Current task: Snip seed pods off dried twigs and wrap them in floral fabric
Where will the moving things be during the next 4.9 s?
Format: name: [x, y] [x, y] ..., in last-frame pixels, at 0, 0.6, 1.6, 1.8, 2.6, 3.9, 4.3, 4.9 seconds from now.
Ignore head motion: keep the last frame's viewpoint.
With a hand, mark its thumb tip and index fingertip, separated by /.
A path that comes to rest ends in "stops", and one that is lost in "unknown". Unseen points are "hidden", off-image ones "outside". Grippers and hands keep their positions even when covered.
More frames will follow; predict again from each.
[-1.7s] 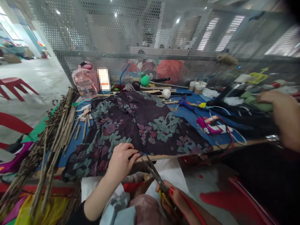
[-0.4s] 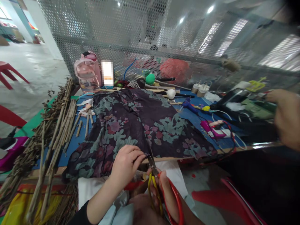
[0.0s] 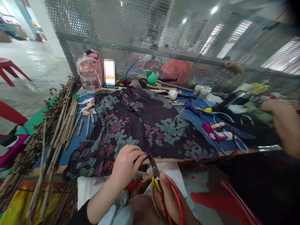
red and yellow handled scissors: [159, 182] [156, 175] [158, 173] [158, 170] [178, 153] [139, 105] [142, 104] [172, 169]
dark floral fabric: [141, 128] [140, 128] [143, 128] [142, 127] [143, 129] [146, 133] [145, 132] [145, 130]
left hand: [144, 156]/[145, 156] [144, 155]/[146, 156] [141, 149]/[143, 148] [141, 149]/[143, 148] [123, 122]/[120, 114] [121, 108]/[115, 101] [135, 116]/[136, 114] [135, 119]/[136, 114]
right hand: [162, 171]/[152, 180] [159, 166]/[148, 176] [162, 160]/[149, 168] [158, 159]/[149, 168] [176, 144]/[164, 148] [137, 107]/[136, 100] [139, 101]/[141, 95] [167, 158]/[163, 170]

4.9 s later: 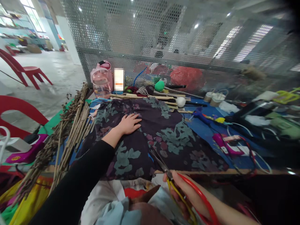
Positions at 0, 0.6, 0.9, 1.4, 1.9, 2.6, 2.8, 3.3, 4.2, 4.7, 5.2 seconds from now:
red and yellow handled scissors: [176, 182] [165, 176] [168, 180] [163, 171] [162, 169] [159, 162] [159, 159] [157, 155] [153, 146] [154, 145] [152, 139]
dark floral fabric: [150, 137] [149, 137] [149, 137] [148, 137] [148, 137] [149, 136] [148, 136] [148, 136] [146, 135] [145, 136] [143, 136]
left hand: [141, 125]/[142, 120] [141, 125]/[142, 121] [141, 125]/[142, 120] [141, 125]/[142, 121] [139, 122]/[141, 119] [136, 119]/[137, 114] [132, 117]/[136, 113] [132, 118]/[136, 115] [130, 118]/[132, 114] stops
right hand: [171, 169]/[166, 182] [159, 162]/[156, 173] [164, 166]/[160, 179] [156, 157]/[153, 168] [154, 156]/[152, 167] [152, 148]/[151, 160] [151, 144]/[149, 157] [151, 143]/[149, 155] [147, 133]/[145, 146] [147, 133]/[148, 145] [146, 128]/[147, 141]

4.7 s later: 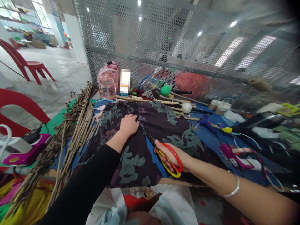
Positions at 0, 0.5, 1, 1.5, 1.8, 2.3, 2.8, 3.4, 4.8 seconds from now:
red and yellow handled scissors: [162, 153] [160, 146] [156, 141] [157, 140] [155, 140] [155, 140] [153, 135] [156, 140] [156, 136]
dark floral fabric: [150, 141] [149, 141] [144, 142] [144, 142] [144, 142] [144, 143] [144, 142] [143, 143] hidden
right hand: [156, 139]/[155, 152] [155, 134]/[154, 148] [151, 126]/[149, 142] [152, 127]/[150, 141] [151, 125]/[149, 141] [150, 127]/[149, 140] [146, 122]/[146, 136] [152, 126]/[151, 139] [154, 121]/[149, 132]

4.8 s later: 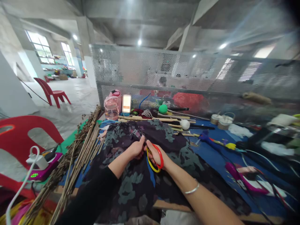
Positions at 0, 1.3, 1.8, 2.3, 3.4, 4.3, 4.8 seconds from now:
red and yellow handled scissors: [151, 154] [152, 154] [155, 154] [156, 150] [153, 138] [152, 130] [154, 130]
dark floral fabric: hidden [150, 163] [150, 164] [150, 163] [155, 163] [155, 160] [155, 159]
right hand: [148, 140]/[146, 150] [151, 141]/[145, 151] [154, 139]/[149, 153] [156, 135]/[147, 147] [156, 124]/[146, 137] [153, 116]/[146, 128] [155, 121]/[149, 129]

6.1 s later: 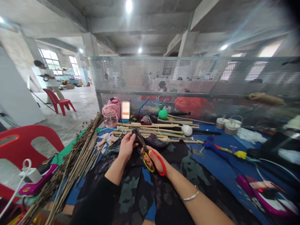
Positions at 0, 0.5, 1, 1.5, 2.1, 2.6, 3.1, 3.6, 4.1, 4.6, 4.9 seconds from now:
red and yellow handled scissors: [149, 156] [150, 155] [157, 148] [182, 166] [191, 197] [202, 188] [210, 181] [216, 175] [215, 174] [215, 173] [213, 172]
dark floral fabric: [157, 179] [158, 180] [161, 181] [175, 182] [175, 182] [175, 182] [175, 182] [179, 183] [179, 182] [180, 181] [183, 183]
dark floral fabric piece: hidden hidden hidden [118, 186] [128, 126] [176, 111] [175, 124] stops
left hand: [137, 134]/[137, 133] [141, 136]/[142, 138] [135, 137]/[136, 138] [120, 179]/[112, 161] [121, 124]/[118, 117] [169, 114]/[170, 112] [164, 142]/[158, 145] [153, 152]/[151, 151] [145, 149]/[148, 146] [157, 151]/[159, 146] [155, 146]/[158, 146]
right hand: [150, 149]/[143, 153] [152, 148]/[143, 152] [158, 142]/[151, 144] [183, 153]/[168, 153] [192, 188]/[177, 186] unknown

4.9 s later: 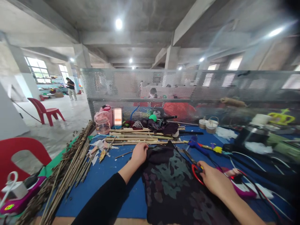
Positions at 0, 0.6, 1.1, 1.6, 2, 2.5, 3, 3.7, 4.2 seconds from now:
dark floral fabric: [176, 184] [171, 189] [171, 187] [154, 208] [152, 201] [156, 202] [138, 164] [130, 140] [129, 148]
thin dark twig: [124, 154] [124, 154] [124, 154] [124, 154] [125, 152] [120, 143] hidden hidden hidden
left hand: [146, 149]/[149, 149] [141, 163]/[141, 159] [157, 164]/[159, 163] [126, 179]/[128, 179] [126, 183]/[130, 182] [125, 181]/[128, 179] [131, 135]/[131, 138] [117, 124]/[118, 123] [111, 155]/[115, 153]
right hand: [203, 174]/[198, 168] [197, 170]/[199, 166] [207, 173]/[204, 164] [201, 171]/[201, 166] [138, 154]/[134, 150] [130, 148]/[131, 146] [140, 157]/[138, 141] [143, 124]/[144, 125] [140, 157]/[143, 155]

